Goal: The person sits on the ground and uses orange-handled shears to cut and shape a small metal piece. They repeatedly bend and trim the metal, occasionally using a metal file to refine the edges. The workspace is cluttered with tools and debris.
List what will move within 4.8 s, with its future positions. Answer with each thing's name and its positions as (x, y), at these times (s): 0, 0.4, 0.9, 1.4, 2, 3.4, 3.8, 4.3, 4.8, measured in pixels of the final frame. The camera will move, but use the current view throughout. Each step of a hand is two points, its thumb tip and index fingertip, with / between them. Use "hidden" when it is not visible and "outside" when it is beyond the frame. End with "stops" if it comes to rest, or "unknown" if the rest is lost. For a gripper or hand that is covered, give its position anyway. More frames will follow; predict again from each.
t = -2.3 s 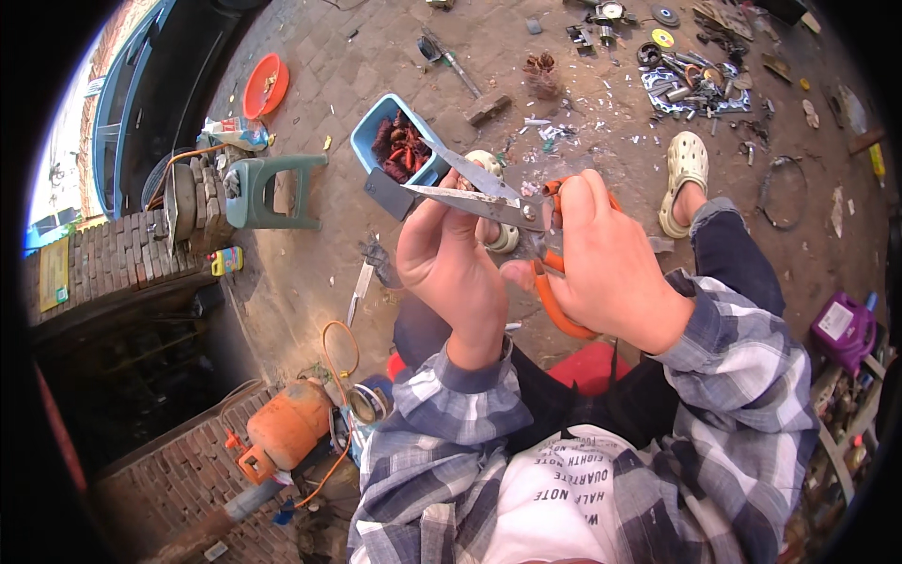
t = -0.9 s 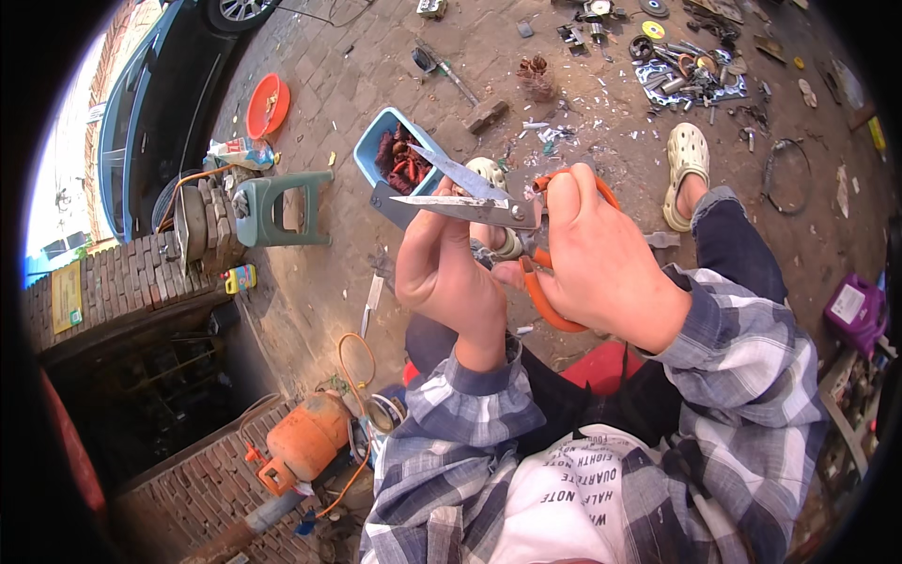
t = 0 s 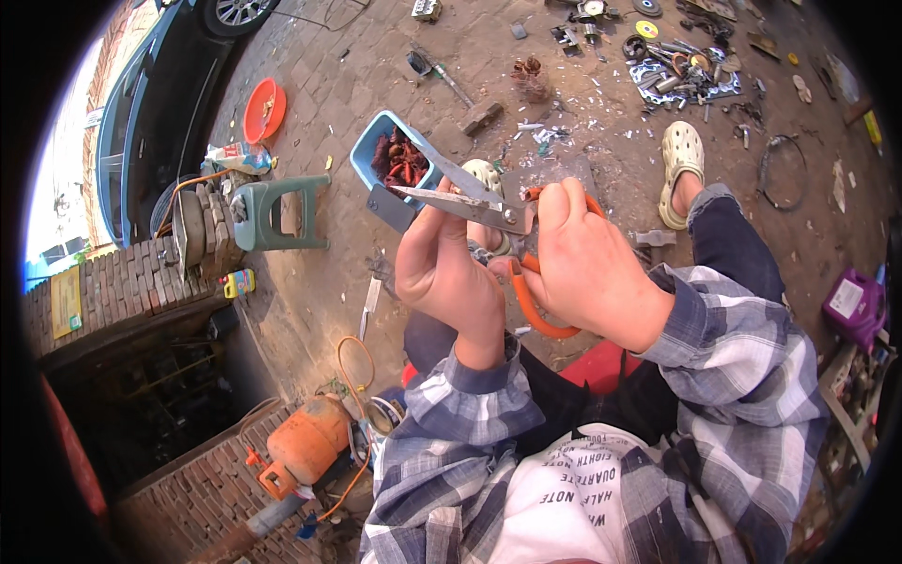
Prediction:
orange-handled shears: (517, 217) (513, 212) (515, 200) (510, 202) (514, 196) (505, 179) (545, 166) (591, 127) (598, 125)
small copper and silver metal piece: hidden hidden hidden hidden hidden (457, 174) (454, 176) (507, 171) (523, 182)
left hand: (449, 203)/(441, 184) (443, 204)/(434, 182) (447, 202)/(438, 180) (440, 200)/(433, 178) (449, 195)/(439, 173) (450, 186)/(441, 168) (446, 188)/(439, 164) (502, 188)/(489, 158) (516, 197)/(504, 174)
right hand: (517, 257)/(549, 211) (517, 241)/(549, 204) (507, 236)/(543, 175) (501, 241)/(538, 177) (508, 235)/(541, 185) (494, 216)/(535, 176) (515, 188)/(554, 187) (532, 187)/(551, 167) (545, 189)/(556, 171)

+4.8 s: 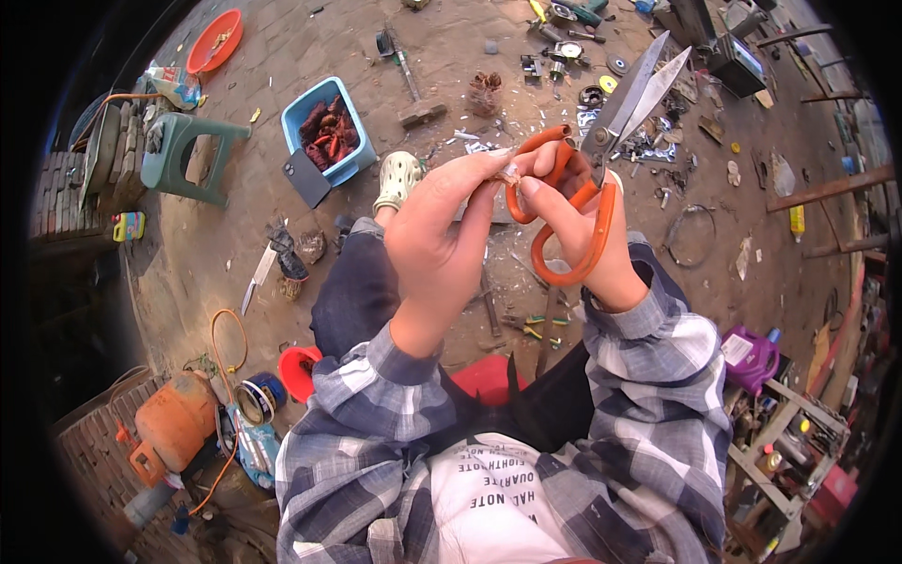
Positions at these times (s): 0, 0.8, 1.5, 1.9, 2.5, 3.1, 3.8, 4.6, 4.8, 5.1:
orange-handled shears: (596, 147) (582, 150) (619, 148) (598, 143) (596, 141) (539, 184) (541, 186) (523, 207) (529, 195) (530, 197)
small copper and silver metal piece: (509, 173) (519, 171) (510, 175) (517, 187) (525, 207) (474, 178) (478, 180) (482, 184) (481, 176) hidden
left hand: (494, 185)/(497, 159) (502, 185)/(504, 156) (499, 180)/(503, 165) (506, 188)/(510, 172) (512, 208)/(517, 183) (447, 168)/(477, 157) (463, 179)/(482, 160) (472, 191)/(478, 164) (472, 182)/(471, 160) (476, 188)/(475, 168)
right hand: (529, 185)/(540, 173) (551, 155)/(530, 186) (544, 161)/(545, 170) (535, 189)/(537, 171) (534, 213)/(553, 188) (523, 222)/(555, 175) (525, 227)/(561, 174) (501, 241)/(534, 211) (502, 236)/(537, 197) (506, 238)/(541, 192)

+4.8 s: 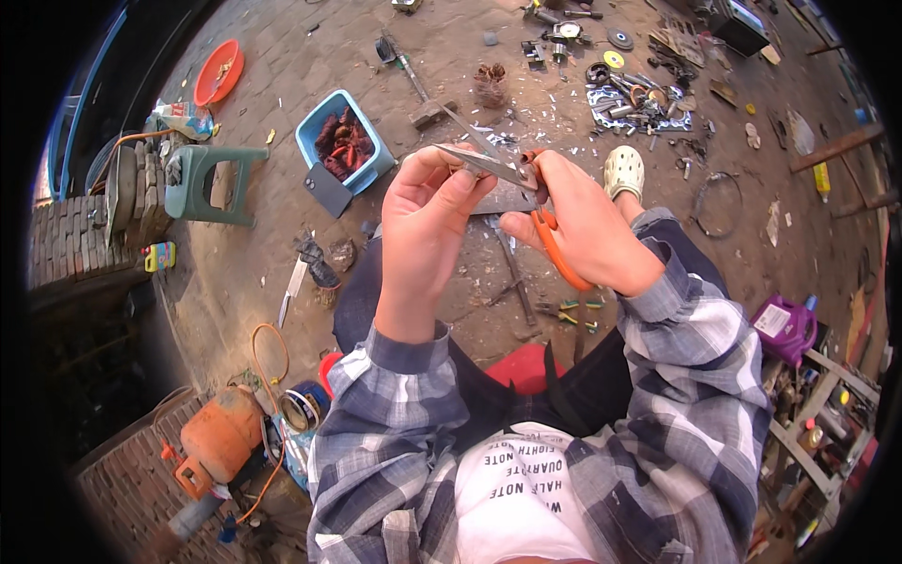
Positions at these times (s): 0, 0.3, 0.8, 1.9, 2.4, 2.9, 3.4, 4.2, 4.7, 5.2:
orange-handled shears: (527, 180) (529, 182) (526, 174) (511, 188) (513, 190) (506, 207) (506, 203) (583, 135) (558, 144) (566, 129)
small copper and silver metal piece: (472, 169) hidden hidden (451, 157) hidden hidden hidden (481, 178) (490, 187) (502, 186)
left hand: (463, 176)/(460, 155) (470, 181)/(466, 162) (467, 179)/(467, 156) (452, 178)/(445, 167) (458, 186)/(450, 177) (459, 190)/(452, 185) (457, 186)/(445, 175) (455, 179)/(474, 164) (472, 178)/(495, 172) (482, 187)/(496, 175)
right hand: (505, 225)/(537, 181) (510, 226)/(539, 176) (500, 226)/(537, 169) (492, 232)/(508, 197) (488, 243)/(524, 186) (486, 248)/(522, 214) (483, 246)/(515, 193) (512, 187)/(532, 171) (507, 191)/(526, 173) (523, 186)/(527, 177)

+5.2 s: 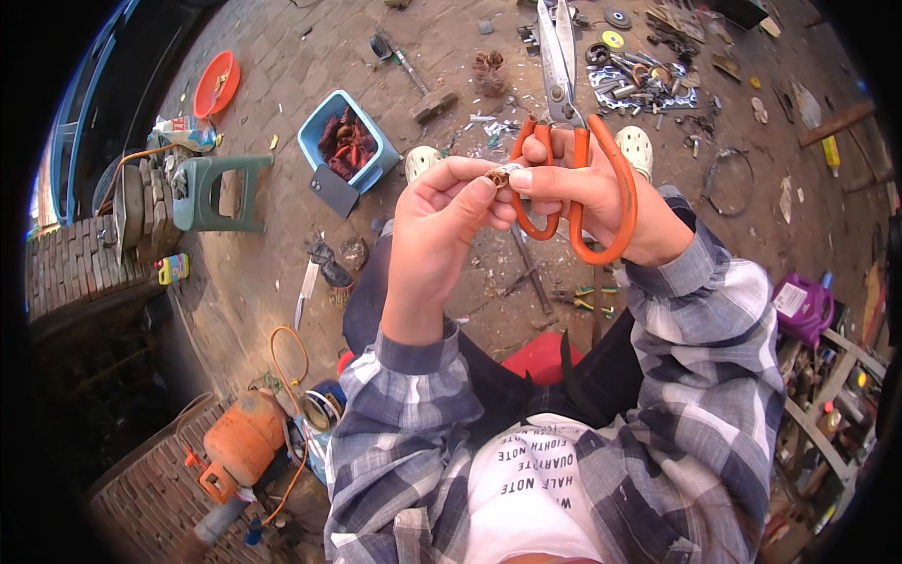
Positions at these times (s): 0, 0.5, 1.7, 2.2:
small copper and silver metal piece: (502, 176) (518, 200) (525, 147) (518, 167)
left hand: (481, 179)/(496, 165) (503, 212)/(509, 193) (492, 170)/(506, 164) (515, 180)/(515, 154)
right hand: (523, 175)/(528, 166) (531, 178)/(533, 183) (536, 143)/(542, 152) (528, 162)/(533, 174)

